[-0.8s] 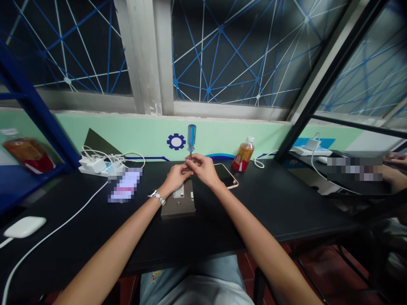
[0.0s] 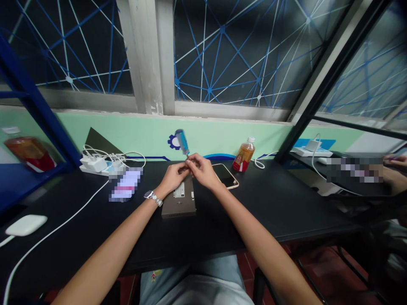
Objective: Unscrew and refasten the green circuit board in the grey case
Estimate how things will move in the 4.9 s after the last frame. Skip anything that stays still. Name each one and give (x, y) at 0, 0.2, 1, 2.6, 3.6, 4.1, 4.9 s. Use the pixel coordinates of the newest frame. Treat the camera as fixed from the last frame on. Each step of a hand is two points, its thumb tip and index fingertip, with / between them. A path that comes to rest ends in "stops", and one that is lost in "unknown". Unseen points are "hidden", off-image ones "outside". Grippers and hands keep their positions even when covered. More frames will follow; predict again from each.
blue-handled screwdriver: (186, 150) (208, 144) (217, 154) (208, 180) (219, 209) stops
grey case with green circuit board: (179, 196) (179, 196) (179, 196) (185, 193) (172, 183) (178, 188) (187, 197)
grey case cover: hidden hidden hidden hidden (187, 181) (195, 185) (201, 146)
left hand: (191, 170)/(193, 170) (191, 170)/(192, 171) (169, 180)/(168, 180) (176, 176)/(169, 186) (177, 168)/(179, 174) (181, 172)/(182, 177) (179, 180)/(177, 187)
right hand: (188, 163)/(188, 163) (200, 153)/(198, 156) (210, 153)/(209, 157) (196, 184)/(203, 184) (196, 186)/(199, 172) (201, 176)/(205, 183) (203, 156)/(208, 154)

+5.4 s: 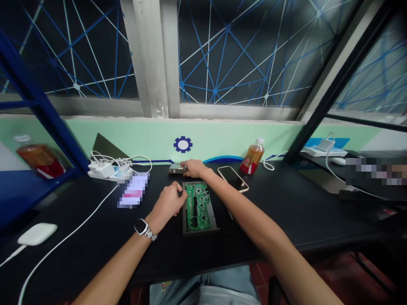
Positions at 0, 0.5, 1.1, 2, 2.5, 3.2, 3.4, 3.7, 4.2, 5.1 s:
blue-handled screwdriver: (230, 214) (230, 214) (211, 157) (202, 153) stops
left hand: (187, 192)/(183, 192) (200, 179)/(203, 180) (197, 181)/(200, 183) (200, 178)/(202, 177) (201, 179)/(203, 179) (202, 179)/(201, 181) stops
right hand: (185, 176)/(184, 170) (210, 180)/(217, 179) (202, 152)/(204, 149) (193, 154)/(200, 147) (196, 154)/(197, 145) (194, 154)/(207, 156) (194, 154)/(206, 156) (196, 155)/(206, 156) (198, 155)/(205, 157) (199, 157)/(204, 157)

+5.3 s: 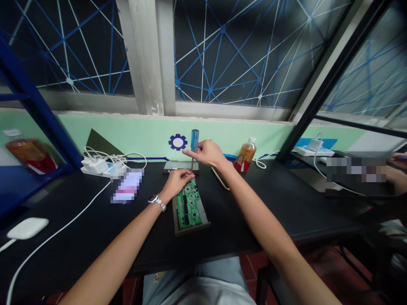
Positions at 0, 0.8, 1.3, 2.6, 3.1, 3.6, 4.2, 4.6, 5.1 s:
right hand: (188, 152)/(201, 156) (186, 153)/(198, 155) (190, 151)/(200, 154) (189, 157)/(190, 154) (189, 161)/(190, 163) (190, 163)/(191, 163) (189, 167)/(185, 164) (190, 165)/(191, 164) (189, 166)/(187, 163)

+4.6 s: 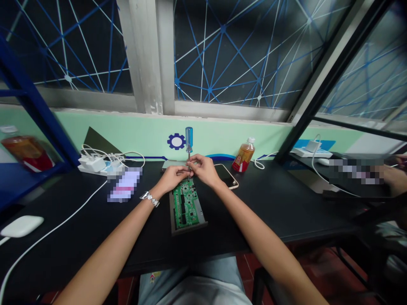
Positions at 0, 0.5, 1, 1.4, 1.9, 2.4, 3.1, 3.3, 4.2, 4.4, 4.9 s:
blue-handled screwdriver: (189, 150) (189, 151) (189, 150) (190, 151) (189, 151) (204, 147) (218, 165) (219, 166) (216, 169) stops
left hand: (191, 174)/(193, 175) (193, 174)/(195, 173) (190, 175)/(191, 174) (193, 174)/(194, 175) (191, 175)/(189, 175) (187, 175)/(187, 174) (186, 182)/(186, 183) (186, 181)/(187, 181) (186, 177)/(188, 177) (186, 177)/(187, 178) (180, 174)/(184, 174)
right hand: (188, 164)/(189, 163) (187, 165)/(185, 162) (189, 164)/(186, 162) (187, 165)/(185, 163) (188, 165)/(187, 163) (195, 160)/(195, 163) (203, 172)/(214, 168) (204, 170)/(214, 168) (205, 171)/(213, 169) (204, 169)/(211, 169) (206, 166)/(208, 170)

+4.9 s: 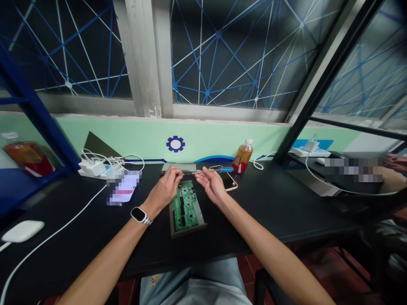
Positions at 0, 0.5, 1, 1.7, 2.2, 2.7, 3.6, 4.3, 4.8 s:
blue-handled screwdriver: (214, 171) (217, 167) (215, 166) (216, 159) (186, 149) (185, 152) stops
grey case with green circuit board: (187, 209) (187, 209) (187, 209) (188, 209) (197, 207) stops
left hand: (179, 176)/(182, 176) (155, 191)/(155, 193) (158, 192)/(158, 193) (183, 198)/(181, 179) (186, 179)/(188, 177) (186, 180)/(189, 179) (185, 180)/(187, 180) (185, 185)/(187, 180) (184, 192)/(186, 179)
right hand: (204, 168)/(206, 171) (200, 169)/(207, 171) (199, 171)/(205, 172) (200, 168)/(202, 170) (181, 163)/(183, 167) (181, 166)/(183, 169) (180, 166)/(183, 164) (179, 155)/(189, 159) (182, 156)/(188, 160)

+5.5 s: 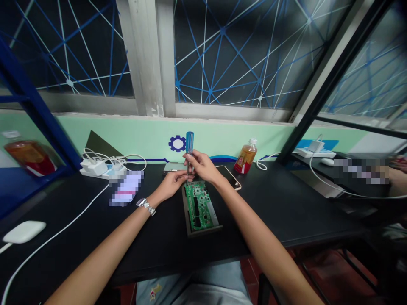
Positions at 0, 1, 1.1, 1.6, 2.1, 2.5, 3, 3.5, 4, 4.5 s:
right hand: (187, 156)/(186, 160) (187, 164)/(184, 166) (186, 164)/(184, 166) (185, 166)/(187, 166) (185, 167)/(184, 165) (183, 168)/(185, 166) (187, 166)/(186, 165) stops

